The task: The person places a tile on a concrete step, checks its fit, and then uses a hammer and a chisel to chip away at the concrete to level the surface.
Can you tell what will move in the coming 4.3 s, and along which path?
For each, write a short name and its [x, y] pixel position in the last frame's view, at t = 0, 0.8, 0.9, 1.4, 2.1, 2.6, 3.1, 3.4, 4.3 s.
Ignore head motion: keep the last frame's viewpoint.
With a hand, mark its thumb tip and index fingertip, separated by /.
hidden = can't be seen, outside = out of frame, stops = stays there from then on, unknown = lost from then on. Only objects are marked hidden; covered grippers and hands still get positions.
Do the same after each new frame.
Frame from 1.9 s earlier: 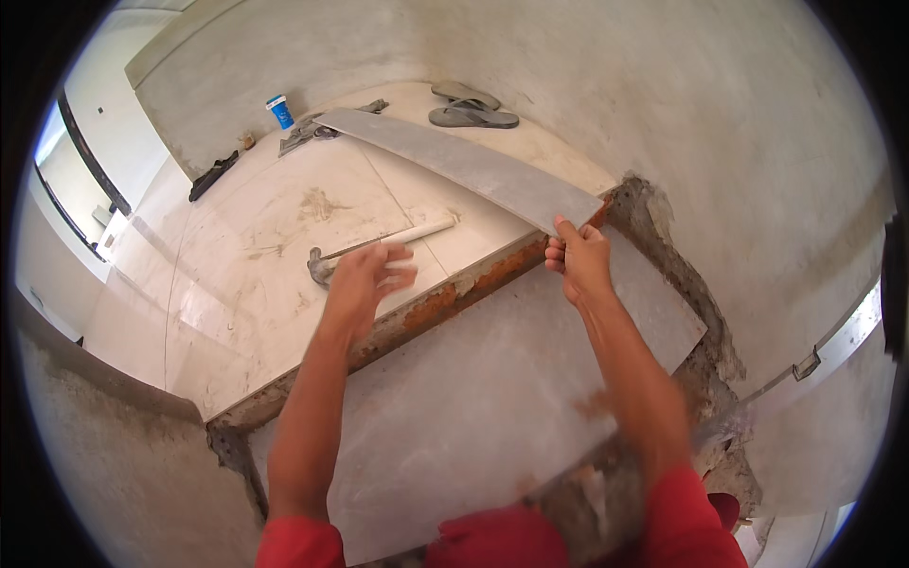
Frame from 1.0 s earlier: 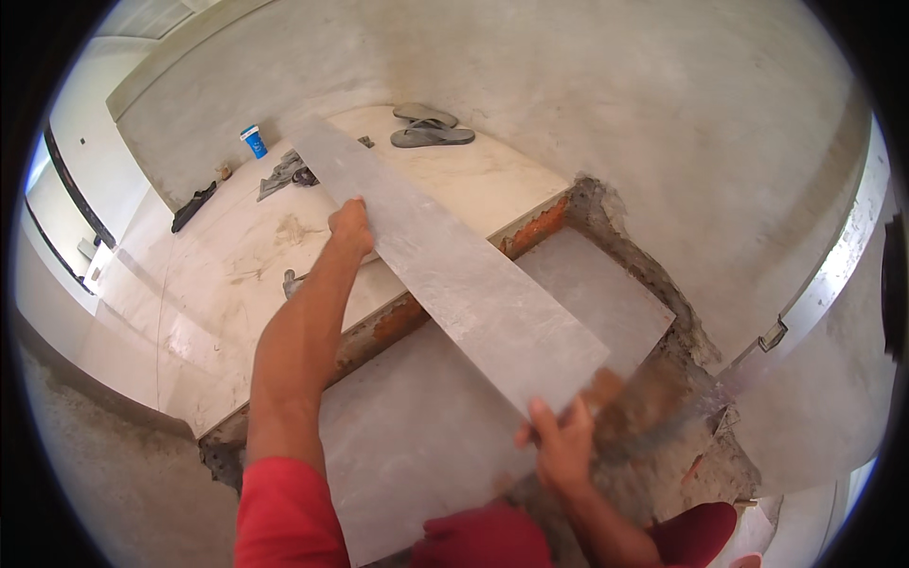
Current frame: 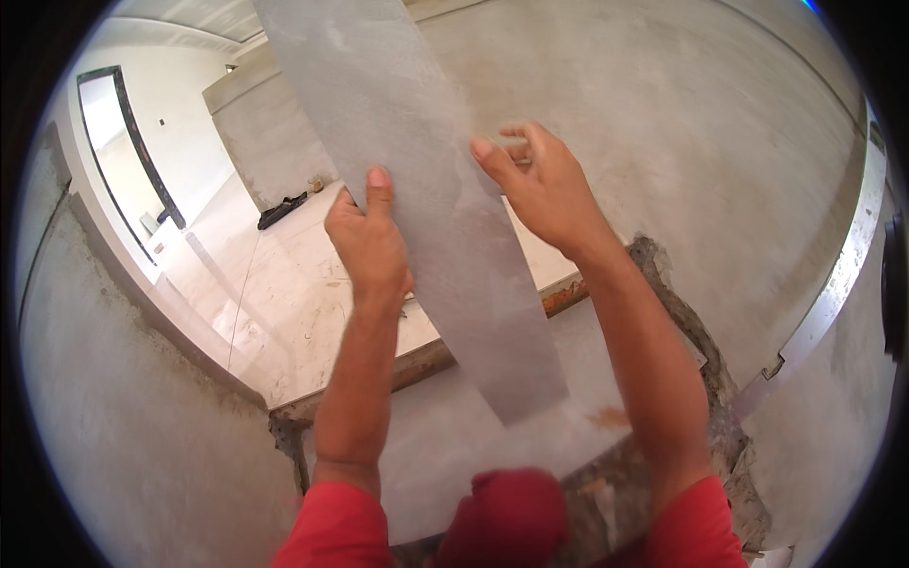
long grey tile: [426, 192] [434, 222] [447, 262] [469, 314] [463, 350] [428, 376] [440, 374] stops
left hand: [379, 166]/[390, 167] [327, 242]/[327, 231] [352, 286]/[345, 271] [410, 356]/[408, 350] [436, 383]/[448, 384] [432, 381]/[453, 383] [436, 377]/[456, 385] [424, 375]/[448, 387] [414, 372]/[442, 389]
right hand: [476, 147]/[506, 143] [442, 225]/[482, 194] [451, 254]/[488, 223] [469, 313]/[502, 281] [476, 348]/[498, 317] [484, 350]/[500, 327] [481, 352]/[497, 333] [473, 353]/[489, 337] [470, 354]/[485, 339]

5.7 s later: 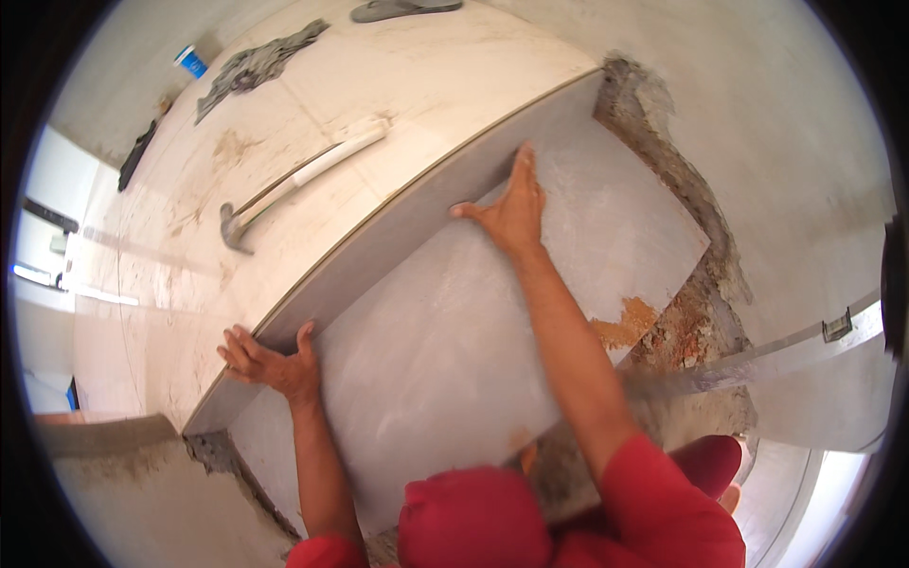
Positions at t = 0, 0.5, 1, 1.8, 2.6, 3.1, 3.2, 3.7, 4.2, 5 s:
long grey tile: [391, 234] [368, 253] [347, 275] [330, 292] [305, 315] hidden hidden hidden hidden hidden
left hand: [312, 322]/[235, 329] [275, 356]/[227, 406] [277, 349]/[236, 401] [268, 346]/[238, 400] [270, 349]/[231, 408] [273, 356]/[221, 411] [279, 357]/[223, 411] [280, 356]/[228, 412] [271, 363]/[223, 413] [264, 363]/[217, 405]
right hand: [454, 214]/[529, 147] [456, 204]/[524, 148] [454, 201]/[523, 147] [389, 235]/[474, 180] [371, 272]/[376, 216] [334, 294]/[318, 255] [339, 294]/[318, 255] [344, 289]/[322, 249] [328, 300]/[316, 268] [426, 219]/[410, 185]

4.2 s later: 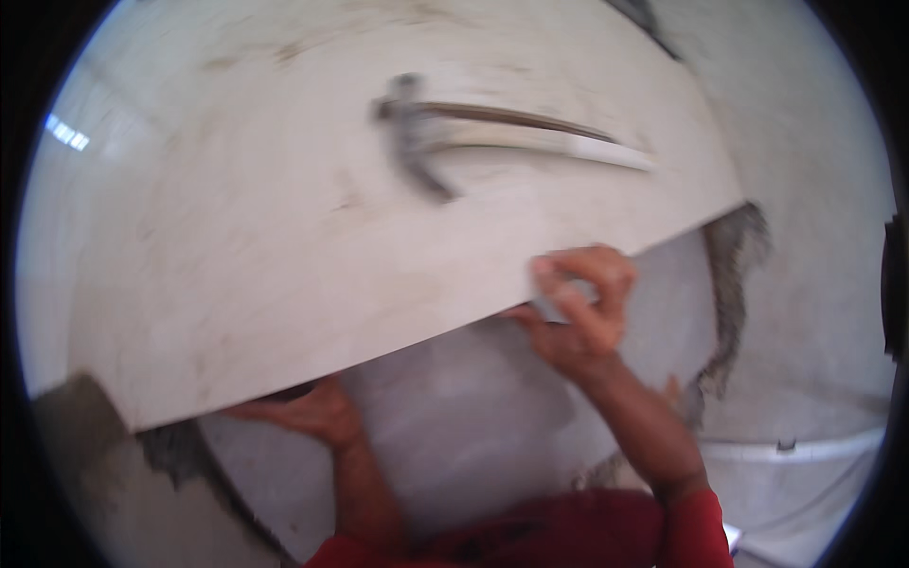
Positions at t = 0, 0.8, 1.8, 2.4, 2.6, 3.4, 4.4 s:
long grey tile: hidden hidden [467, 309] [487, 275] [483, 279] [500, 265] [497, 257]
left hand: [330, 345]/[214, 400] [324, 346]/[207, 389] [325, 341]/[203, 396] [304, 319]/[198, 379] [296, 329]/[199, 380] [282, 318]/[193, 380] [189, 373]/[164, 388]
right hand: [505, 309]/[535, 272] [618, 263]/[645, 237] [651, 233]/[677, 211] [584, 254]/[656, 207] [587, 257]/[653, 209] [603, 251]/[646, 208] [588, 257]/[624, 230]

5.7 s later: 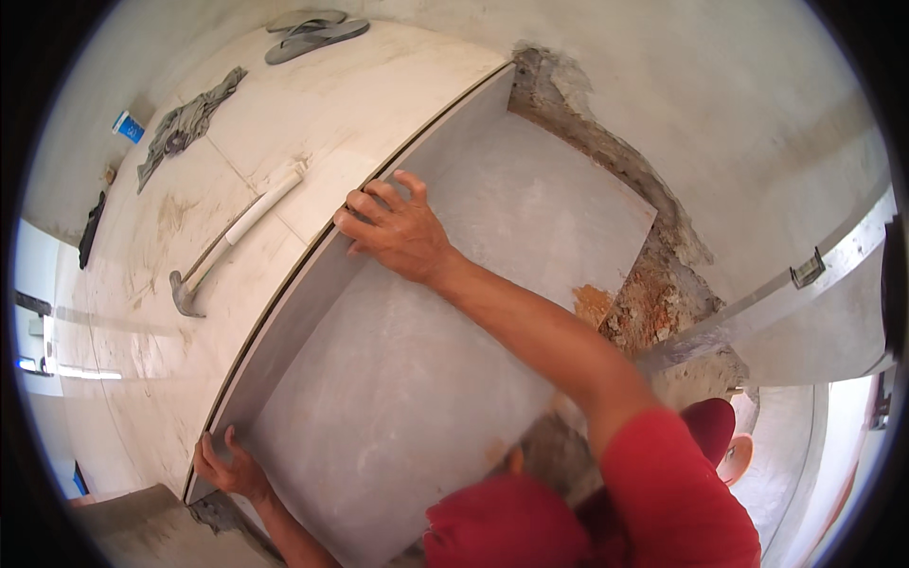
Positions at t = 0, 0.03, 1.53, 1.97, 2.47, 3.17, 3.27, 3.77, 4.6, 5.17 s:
long grey tile: [327, 273] [326, 273] [316, 334] [341, 336] [352, 321] [314, 303] [321, 301] [304, 313] [317, 271] [313, 281]
left hand: [223, 428]/[204, 435] [222, 427]/[204, 433] [252, 442]/[244, 442] [249, 458]/[243, 457] [246, 457]/[241, 459] [234, 429]/[228, 429] [236, 423]/[229, 425] [229, 422]/[199, 476] [228, 426]/[212, 464] [232, 434]/[211, 479]
right hand: [356, 244]/[347, 222] [355, 244]/[347, 222] [419, 229]/[421, 217] [434, 246]/[446, 235] [428, 246]/[439, 235] [392, 216]/[398, 204] [392, 215]/[400, 201] [388, 208]/[385, 183] [374, 189]/[373, 184] [394, 181]/[404, 157]

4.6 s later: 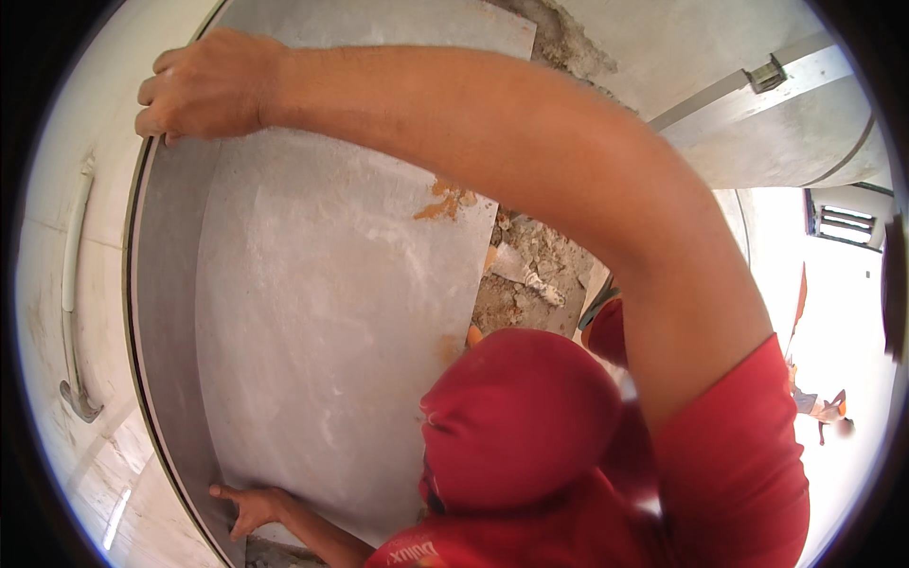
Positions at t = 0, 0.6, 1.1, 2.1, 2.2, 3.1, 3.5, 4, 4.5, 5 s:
long grey tile: [168, 263] [167, 277] [187, 274] [186, 294] [181, 314] [181, 342] [177, 363] [179, 347] [185, 332] [175, 292]
left hand: [209, 479]/[229, 522] [217, 482]/[240, 536] [221, 483]/[237, 531] [220, 476]/[241, 521] [220, 481]/[242, 528] [206, 496]/[235, 523] [227, 543]/[247, 551] [233, 554]/[229, 551] [242, 553]/[235, 543] [234, 559]/[223, 540]
right hand: [170, 128]/[167, 124] [186, 103]/[188, 68] [256, 71]/[289, 22] [236, 57]/outside [231, 53]/outside [243, 53]/outside [254, 24]/outside outside outside outside

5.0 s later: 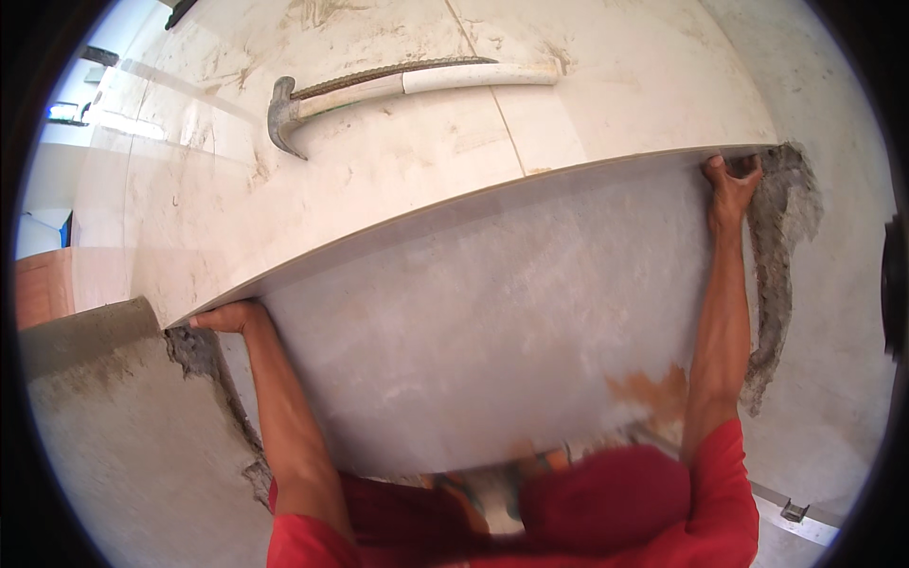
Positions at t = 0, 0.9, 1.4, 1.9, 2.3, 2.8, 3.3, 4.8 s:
long grey tile: [462, 209] [408, 225] [407, 223] [403, 220] [414, 228] [439, 225] [388, 233] [428, 246]
left hand: [185, 322]/[189, 293] [200, 314]/[198, 316] [215, 303]/[214, 312] [355, 246]/[269, 286] [356, 257]/[264, 294] [353, 257]/[264, 297] [352, 256]/[265, 297] [324, 278]/[291, 288]
right hand: [708, 152]/[751, 157] [751, 143]/[754, 147] [740, 139]/[745, 143] [726, 149]/[738, 145] [627, 163]/[705, 143] [559, 195]/[582, 171] [559, 193]/[578, 177] [549, 215]/[571, 200]

